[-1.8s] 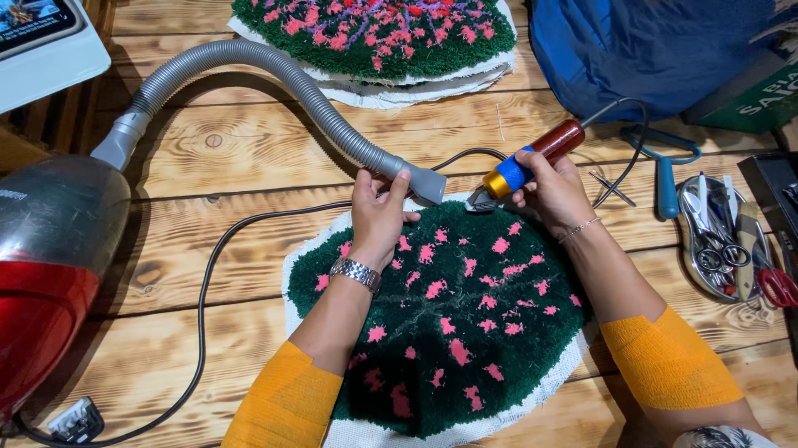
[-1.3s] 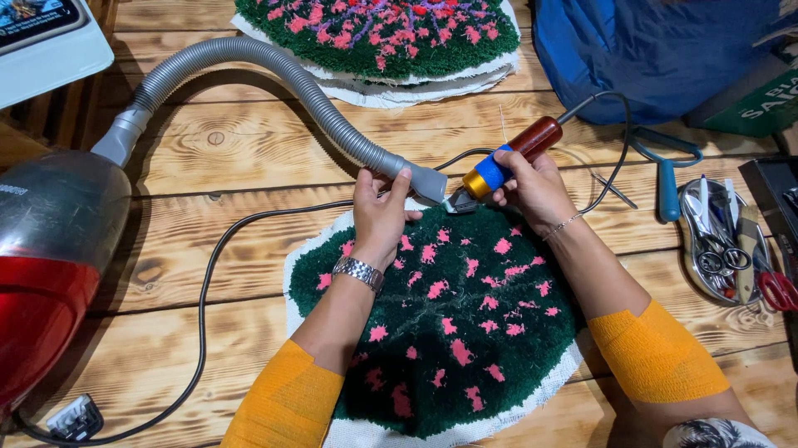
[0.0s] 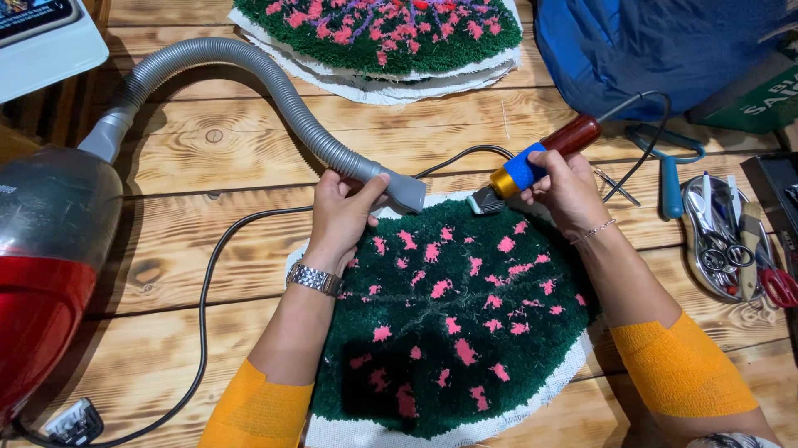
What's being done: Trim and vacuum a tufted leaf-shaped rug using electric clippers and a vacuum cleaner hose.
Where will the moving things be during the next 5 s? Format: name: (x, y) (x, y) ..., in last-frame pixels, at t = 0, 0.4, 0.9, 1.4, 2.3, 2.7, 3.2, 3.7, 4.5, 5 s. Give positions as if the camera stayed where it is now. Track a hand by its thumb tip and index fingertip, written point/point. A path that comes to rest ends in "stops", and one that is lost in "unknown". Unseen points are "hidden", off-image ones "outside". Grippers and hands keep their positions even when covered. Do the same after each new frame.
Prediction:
electric clippers with maroon handle and blue tape: (536, 163) (513, 162) (523, 158) (497, 158) (503, 157) (482, 159) (490, 158) (465, 161) (527, 170) (509, 174)
grey ribbed vacuum hose with nozzle: (272, 77) (258, 78) (255, 75) (255, 76) (262, 67) (260, 65) (256, 66) (256, 68) (252, 68) (247, 62)
left hand: (385, 177)/(373, 173) (372, 177)/(362, 173) (373, 178)/(362, 173) (375, 180)/(364, 174) (369, 176)/(362, 170) (365, 173)/(361, 169) (359, 172)/(355, 167) (357, 175)/(353, 171) (364, 177)/(356, 173) (348, 164)/(344, 161)
right hand: (535, 153)/(536, 158) (510, 155)/(512, 162) (522, 150)/(523, 154) (494, 150)/(496, 153) (499, 151)/(502, 151) (476, 154)/(481, 154) (487, 153)/(490, 153) (459, 158)/(462, 153) (532, 164)/(538, 176) (510, 173)/(512, 173)

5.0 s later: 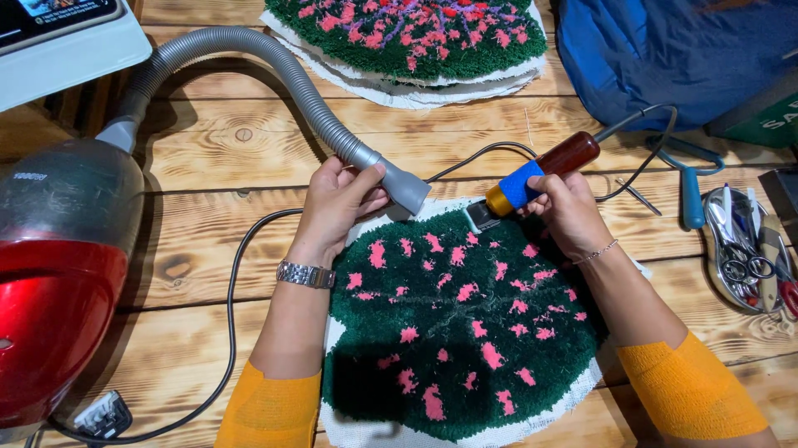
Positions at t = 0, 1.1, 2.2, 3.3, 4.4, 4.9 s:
electric clippers with maroon handle and blue tape: (532, 179) (531, 187) (549, 198) (555, 194) (556, 211) (542, 209)
grey ribbed vacuum hose with nozzle: (284, 63) (290, 71) (295, 75) (291, 78) (308, 83) (303, 75)
left hand: (378, 166)/(372, 163) (392, 184)/(380, 179) (401, 195)/(398, 189) (406, 171)/(415, 171) (427, 204)/(423, 199) (411, 196)/(404, 189)
right hand: (534, 178)/(535, 177) (535, 186)/(531, 180) (549, 192)/(552, 189) (581, 191)/(555, 177) (553, 199)/(554, 204) (535, 199)/(539, 206)

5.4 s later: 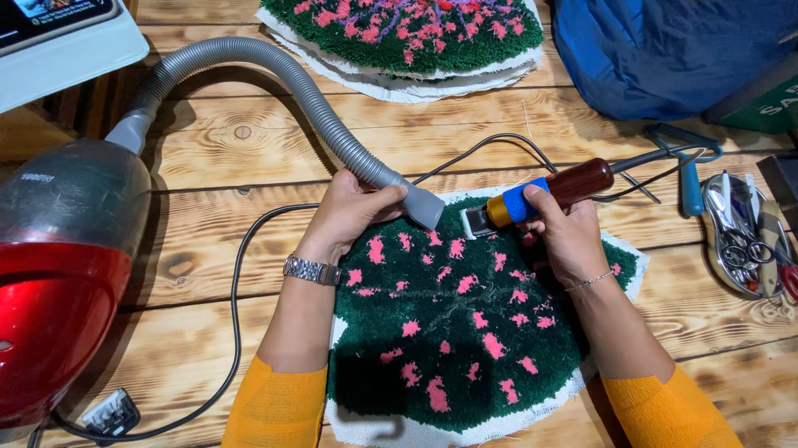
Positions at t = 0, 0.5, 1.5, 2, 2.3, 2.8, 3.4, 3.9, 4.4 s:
electric clippers with maroon handle and blue tape: (536, 198) (520, 195) (510, 193) (514, 182) (496, 183) (496, 178) (496, 168) (476, 174) (468, 182)
grey ribbed vacuum hose with nozzle: (291, 72) (289, 73) (285, 72) (278, 70) (274, 68) (271, 67) (267, 62) stops
left hand: (402, 190)/(397, 185) (399, 189)/(393, 185) (392, 188)/(387, 184) (382, 185)/(380, 183) (380, 184)/(379, 184) (376, 183)/(372, 182) (364, 177)/(351, 169) stops
right hand: (531, 188)/(534, 192) (514, 187)/(522, 182) (497, 187)/(508, 185) (501, 174)/(509, 176) (481, 174)/(492, 176) (480, 169)/(492, 171) (482, 155)/(493, 162) (463, 160)/(475, 165) (460, 164)/(468, 177)

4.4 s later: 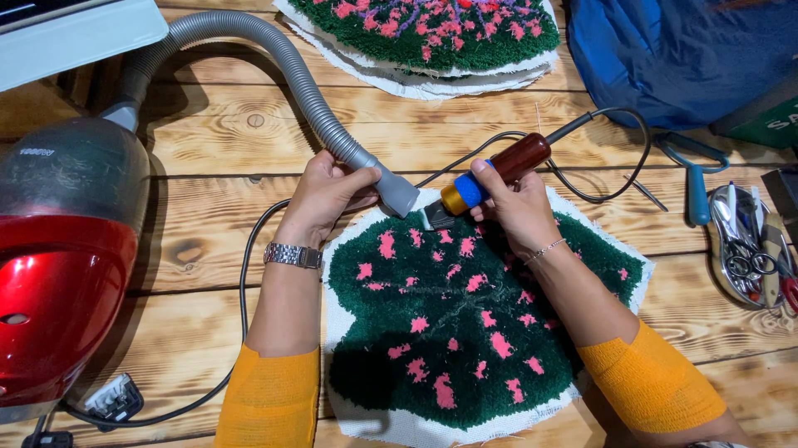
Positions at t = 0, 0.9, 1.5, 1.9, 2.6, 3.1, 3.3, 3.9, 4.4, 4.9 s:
electric clippers with maroon handle and blue tape: (485, 180) (486, 182) (498, 176) (489, 182) (489, 180) (464, 183) (457, 182) (489, 169) (475, 171) (499, 166)
left hand: (374, 170)/(361, 162) (368, 167)/(355, 159) (365, 166)/(352, 158) (364, 165)/(353, 157) (357, 165)/(347, 155) (348, 164)/(339, 153) (345, 163)/(338, 153) (347, 161)/(338, 150) (362, 164)/(350, 154) (372, 166)/(359, 157)
right hand: (478, 162)/(484, 176) (478, 164)/(483, 175) (491, 160)/(494, 169) (479, 170)/(485, 180) (482, 169)/(487, 175) (455, 174)/(462, 186) (447, 172)/(456, 183) (480, 151)/(486, 161) (471, 150)/(476, 162) (493, 142)/(499, 155)

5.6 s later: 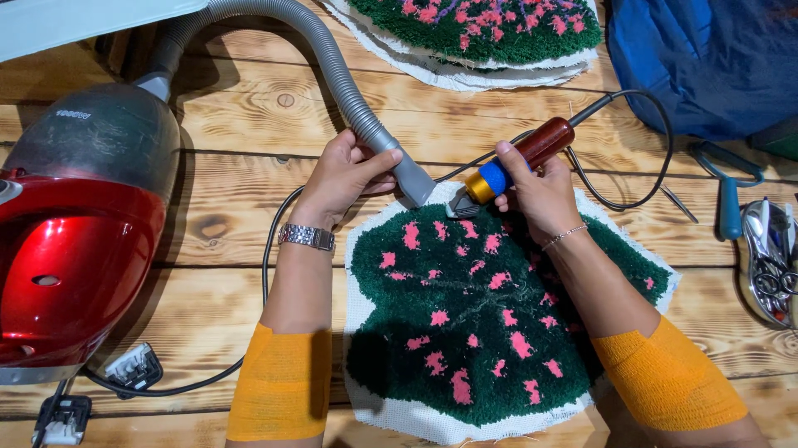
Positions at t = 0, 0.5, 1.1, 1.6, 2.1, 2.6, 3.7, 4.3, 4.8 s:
electric clippers with maroon handle and blue tape: (510, 167) (506, 165) (505, 164) (508, 165) (490, 163) (498, 163) (476, 157) (470, 151) (469, 158)
grey ribbed vacuum hose with nozzle: (314, 31) (315, 30) (318, 27) (315, 26) (316, 26) (316, 26) (311, 24) stops
left hand: (395, 154)/(382, 144) (392, 153)/(380, 142) (392, 151)/(380, 140) (390, 153)/(379, 141) (388, 153)/(378, 142) (383, 151)/(372, 141) (369, 153)/(358, 142) (351, 142)/(346, 130) (357, 152)/(351, 140)
right hand: (503, 143)/(508, 157) (504, 142)/(504, 154) (504, 139)/(506, 153) (503, 141)/(506, 157) (486, 140)/(488, 156) (493, 138)/(499, 152) (467, 135)/(473, 147) (465, 131)/(468, 140) (463, 141)/(464, 146)

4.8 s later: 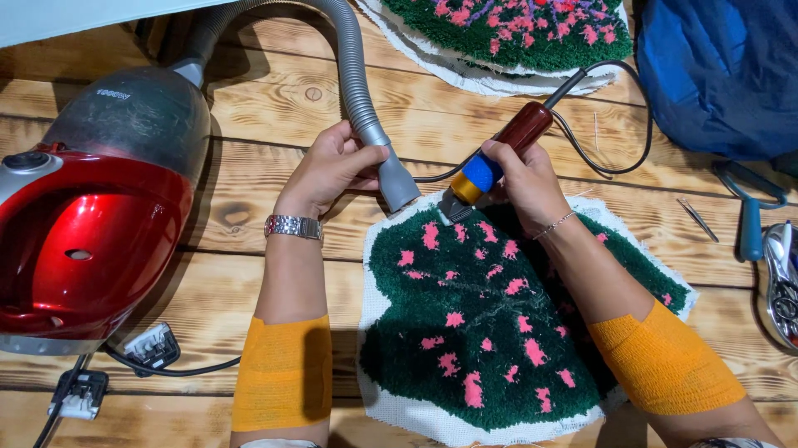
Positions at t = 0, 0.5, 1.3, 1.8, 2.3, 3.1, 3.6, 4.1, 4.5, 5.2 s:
electric clippers with maroon handle and blue tape: (494, 162) (474, 166) (478, 167) (489, 170) (473, 176) (465, 174) (447, 179) (459, 183) (443, 186) (543, 186)
left hand: (383, 150)/(378, 138) (383, 151)/(378, 140) (382, 151)/(377, 138) (381, 150)/(376, 137) (379, 151)/(374, 137) (366, 157)/(363, 147) (358, 159)/(356, 150) (355, 161)/(352, 151) (354, 159)/(351, 150) (414, 171)/(408, 155)
right hand: (489, 145)/(490, 149) (469, 149)/(471, 155) (473, 154)/(475, 161) (487, 156)/(486, 165) (470, 163)/(471, 169) (459, 159)/(461, 166) (445, 164)/(447, 173) (454, 169)/(457, 179) (437, 172)/(440, 182) (548, 172)/(549, 182)

